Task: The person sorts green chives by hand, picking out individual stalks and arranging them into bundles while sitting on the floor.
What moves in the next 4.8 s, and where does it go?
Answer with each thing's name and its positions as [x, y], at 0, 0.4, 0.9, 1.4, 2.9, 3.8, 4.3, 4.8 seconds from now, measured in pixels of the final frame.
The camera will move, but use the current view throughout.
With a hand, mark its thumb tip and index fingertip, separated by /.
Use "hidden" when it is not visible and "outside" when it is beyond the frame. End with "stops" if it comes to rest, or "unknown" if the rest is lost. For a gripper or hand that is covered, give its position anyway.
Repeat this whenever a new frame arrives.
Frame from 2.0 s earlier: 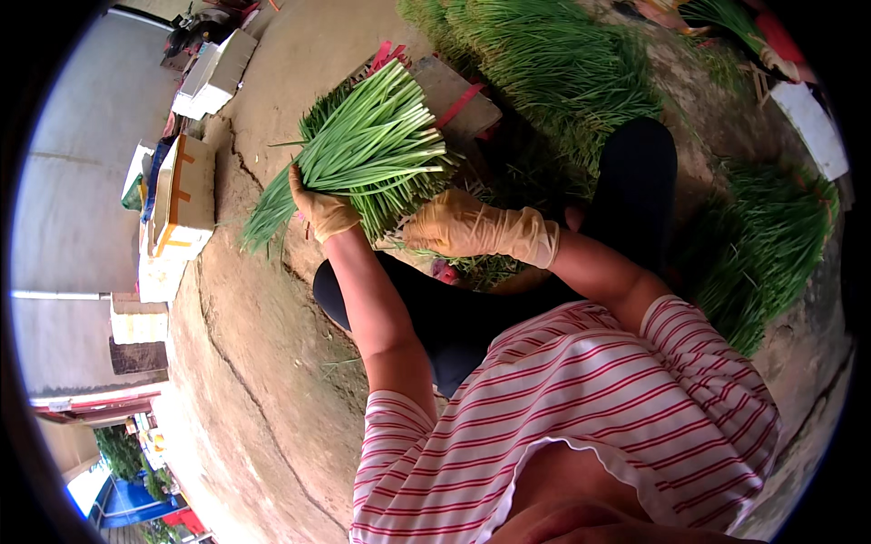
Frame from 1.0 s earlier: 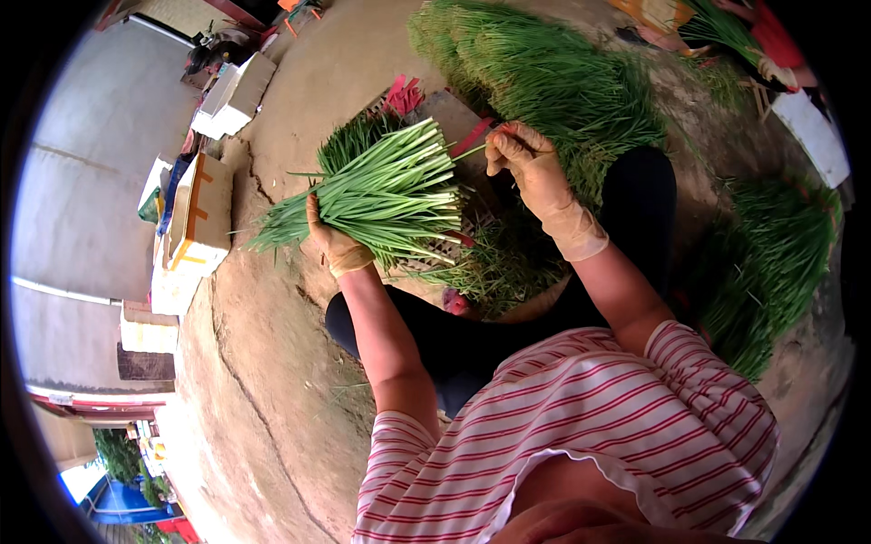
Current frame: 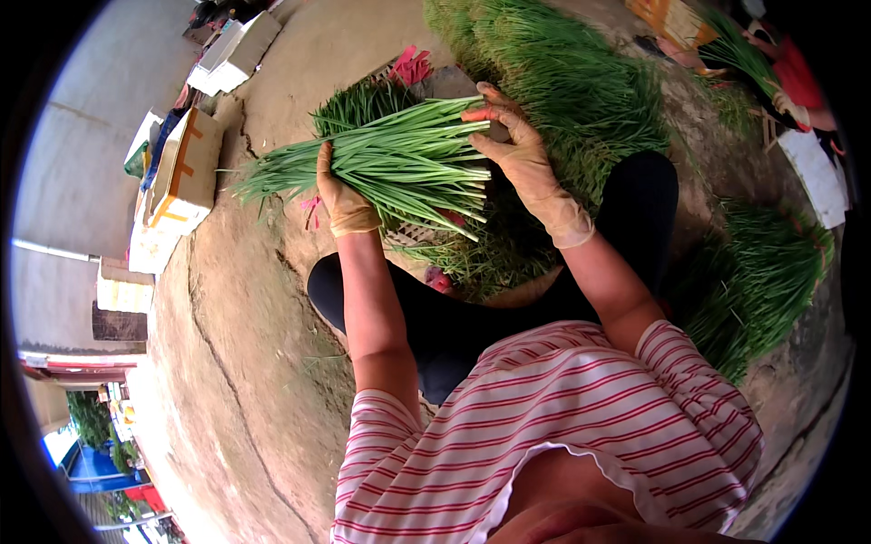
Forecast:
left hand: [328, 145]/[345, 132] [333, 144]/[349, 134] [328, 142]/[345, 130] [330, 142]/[346, 133] [310, 152]/[318, 141] [320, 151]/[328, 138] [329, 146]/[333, 130] [325, 152]/[335, 138]
right hand: [475, 138]/[470, 124] [518, 110]/[504, 111] [500, 126]/[501, 118] [468, 139]/[479, 131] [496, 145]/[494, 138] [484, 158]/[483, 163] [488, 145]/[479, 144] [569, 124]/[561, 127]

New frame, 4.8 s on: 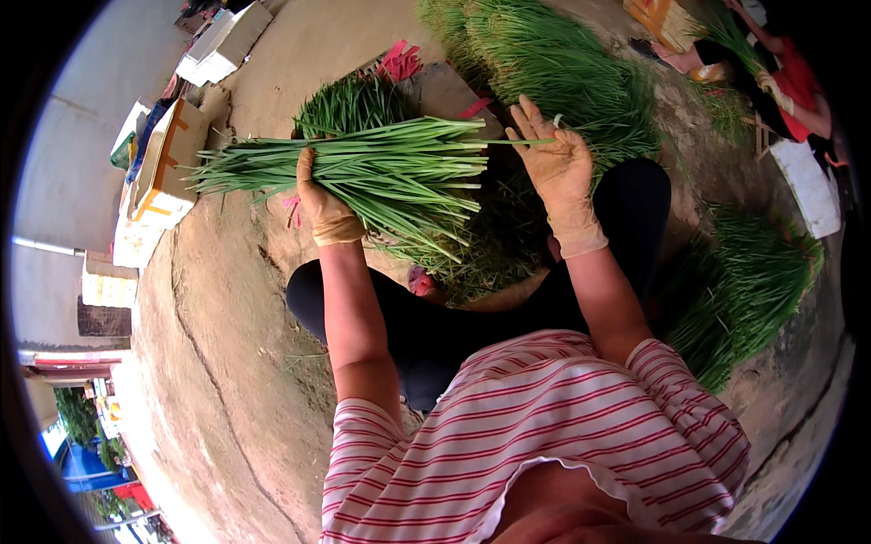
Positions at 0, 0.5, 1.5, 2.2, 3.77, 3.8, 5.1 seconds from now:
bunch of green chives: [354, 167] [360, 166] [358, 168] [391, 167] [486, 167] [486, 165] [447, 163]
left hand: [306, 149]/[317, 134] [307, 147]/[317, 133] [313, 144]/[324, 135] [385, 138]/[390, 124] [526, 253]/[528, 236] [529, 253]/[531, 236] [479, 218]/[495, 211]
right hand: [561, 128]/[553, 130] [486, 138]/[480, 128] [545, 153]/[542, 146] [484, 172]/[477, 131] [513, 177]/[498, 178] [515, 174]/[499, 177] [556, 184]/[553, 185]

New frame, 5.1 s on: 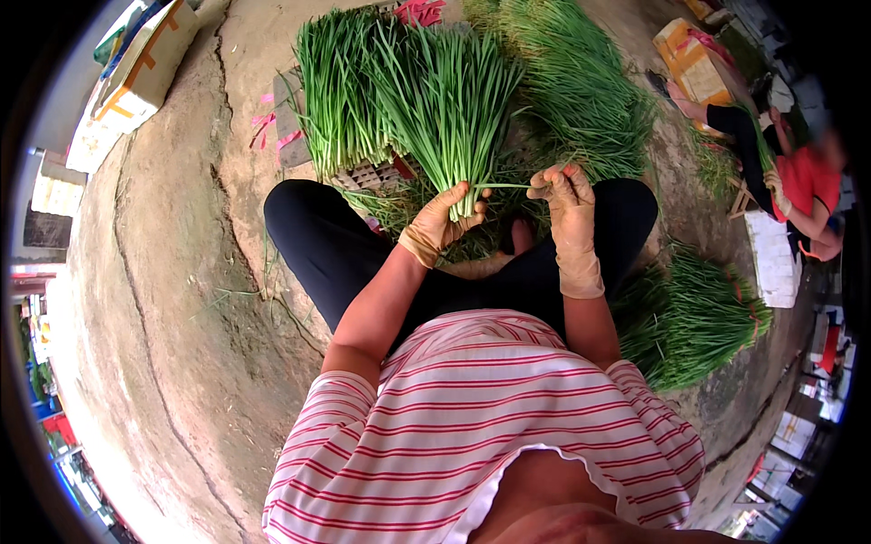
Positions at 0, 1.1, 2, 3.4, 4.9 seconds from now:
bunch of green chives: [446, 120] [474, 131] [460, 127] [472, 124] [420, 113]
left hand: [464, 184]/[480, 182] [489, 228]/[503, 205] [484, 219]/[491, 207] [481, 216]/[490, 189] [463, 183]/[468, 170]
right hand: [558, 173]/[554, 173] [489, 195]/[476, 175] [514, 143]/[512, 143] [481, 189]/[473, 170] [482, 138]/[479, 148]

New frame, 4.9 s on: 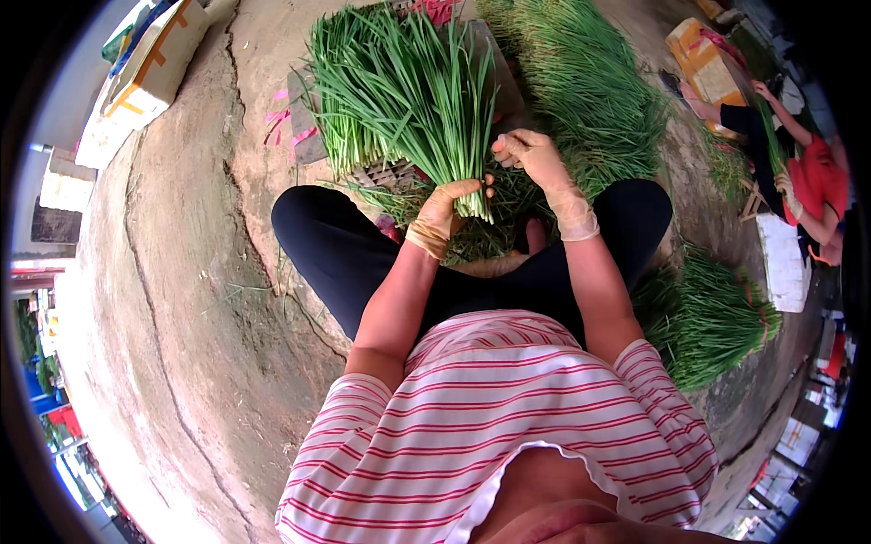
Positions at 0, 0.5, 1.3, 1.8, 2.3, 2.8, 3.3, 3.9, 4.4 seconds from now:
bunch of green chives: [435, 112] [433, 115] [424, 118] [423, 114] [431, 113] [429, 109] [436, 113] [439, 120] [467, 108]
left hand: [479, 182]/[484, 169] [470, 173]/[482, 166] [482, 176]/[494, 174] [482, 177]/[492, 169] [482, 173]/[491, 157] [465, 169]/[482, 168] [468, 170]/[480, 163] [456, 163]/[471, 159] [500, 202]/[494, 177]
right hand: [499, 137]/[495, 147] [483, 165]/[489, 167] [439, 138]/[457, 130] [444, 139]/[455, 137] [474, 133]/[470, 132] [450, 221]/[446, 217] [522, 166]/[519, 162] [498, 195]/[497, 202] [505, 117]/[484, 118]

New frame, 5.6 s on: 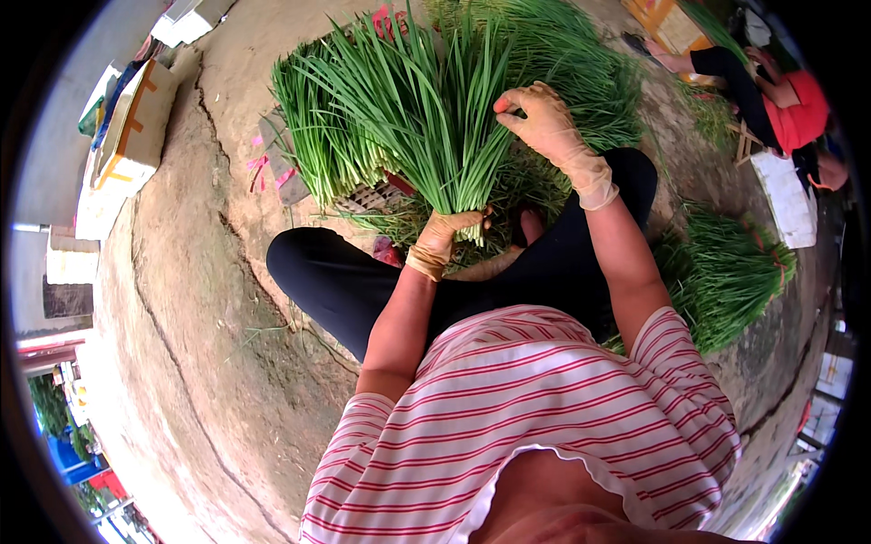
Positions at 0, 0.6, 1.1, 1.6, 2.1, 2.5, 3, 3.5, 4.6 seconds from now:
left hand: [479, 215]/[482, 196] [480, 217]/[482, 197] [480, 217]/[483, 198] [483, 222]/[486, 203] [487, 218]/[490, 198] [484, 212]/[486, 192] [482, 211]/[484, 191] [475, 205]/[479, 191] [468, 195]/[484, 189]
right hand: [504, 118]/[506, 109] [505, 122]/[508, 116] [602, 66]/[600, 56] [476, 58]/[470, 50] [516, 52]/[508, 54] [495, 90]/[489, 91] [468, 134]/[473, 136] [524, 76]/[527, 74] [503, 228]/[507, 228]

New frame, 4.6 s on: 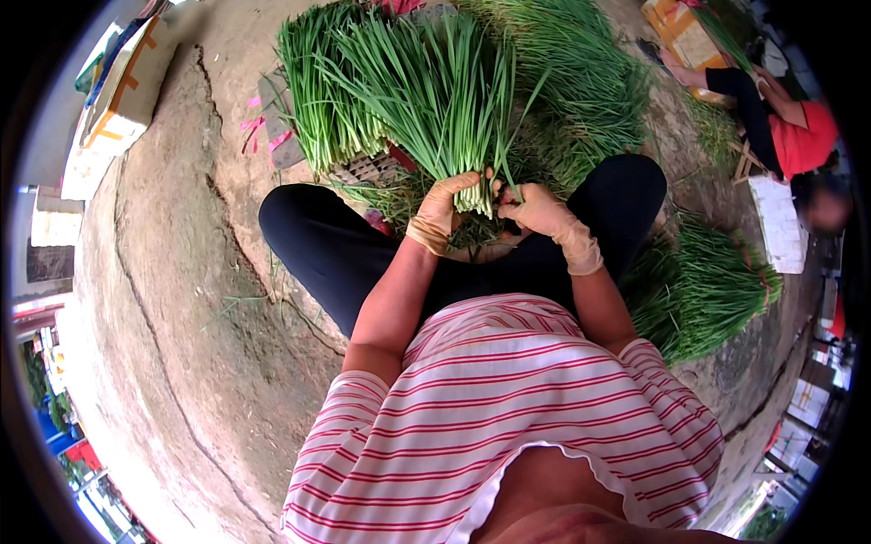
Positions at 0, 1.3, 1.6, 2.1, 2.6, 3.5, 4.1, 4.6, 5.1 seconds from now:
left hand: [473, 174]/[488, 170] [476, 184]/[479, 168] [473, 183]/[479, 168] [463, 179]/[480, 164] [455, 182]/[477, 171] [463, 178]/[488, 163] stops
right hand: [503, 212]/[506, 213] [461, 138]/[461, 133] [477, 153]/[469, 147] [470, 158]/[465, 155] [483, 163]/[474, 157] [544, 146]/[538, 143] [514, 139]/[512, 123] [505, 101]/[502, 104] [548, 204]/[550, 197]

